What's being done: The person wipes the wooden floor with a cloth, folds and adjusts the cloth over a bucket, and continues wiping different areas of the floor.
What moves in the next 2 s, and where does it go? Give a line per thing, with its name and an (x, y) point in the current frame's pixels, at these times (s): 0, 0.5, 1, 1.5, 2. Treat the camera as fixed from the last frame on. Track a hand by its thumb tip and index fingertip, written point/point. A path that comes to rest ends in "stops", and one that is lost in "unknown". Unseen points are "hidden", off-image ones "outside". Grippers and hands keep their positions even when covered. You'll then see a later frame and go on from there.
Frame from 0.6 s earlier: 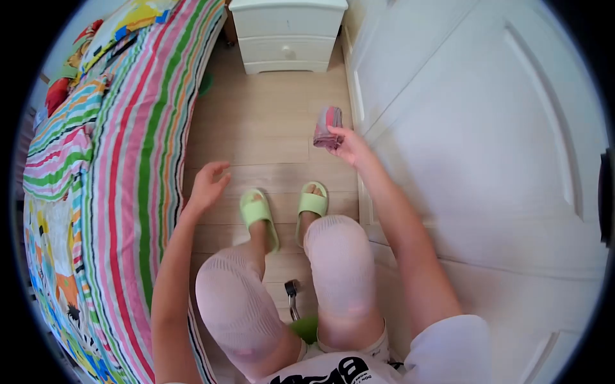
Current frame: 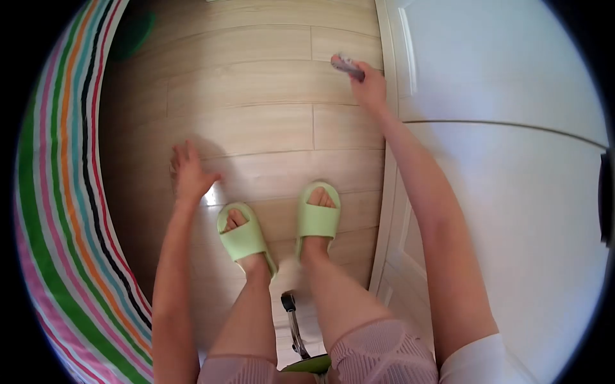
folded pink and gray cloth: (347, 67) (341, 40) (302, 55) (245, 122) (349, 86)
right hand: (354, 76)/(353, 66) (352, 48)/(348, 40) (319, 66)/(310, 54) (269, 118)/(253, 110) (355, 106)/(351, 89)

